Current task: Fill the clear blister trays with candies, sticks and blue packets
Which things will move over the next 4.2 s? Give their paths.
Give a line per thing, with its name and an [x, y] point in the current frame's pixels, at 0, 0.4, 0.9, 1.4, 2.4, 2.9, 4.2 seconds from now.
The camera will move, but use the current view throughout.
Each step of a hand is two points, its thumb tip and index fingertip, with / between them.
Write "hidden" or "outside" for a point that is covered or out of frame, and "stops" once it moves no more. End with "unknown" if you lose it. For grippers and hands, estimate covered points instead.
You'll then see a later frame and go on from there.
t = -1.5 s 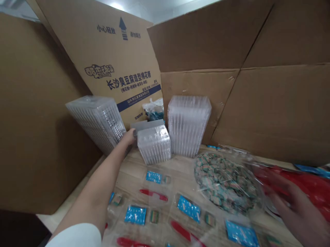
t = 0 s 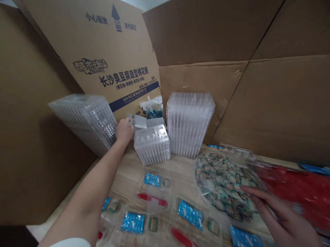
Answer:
small stack of clear blister trays: [137, 122] [125, 107] [135, 150] [160, 227] [171, 207] [206, 228] [158, 149]
single clear blister tray: hidden hidden hidden hidden [253, 223] hidden [268, 196]
left hand: [131, 125]/[131, 119] [120, 99]/[119, 95] [111, 171]/[112, 152] [106, 231]/[148, 206] [186, 214]/[171, 179] [223, 227]/[181, 171] [175, 165]/[145, 132]
right hand: [252, 203]/[242, 190] [246, 204]/[234, 192] [199, 191]/[190, 172] [176, 202]/[173, 186] [243, 191]/[235, 190] [227, 210]/[218, 207] [299, 185]/[284, 181]

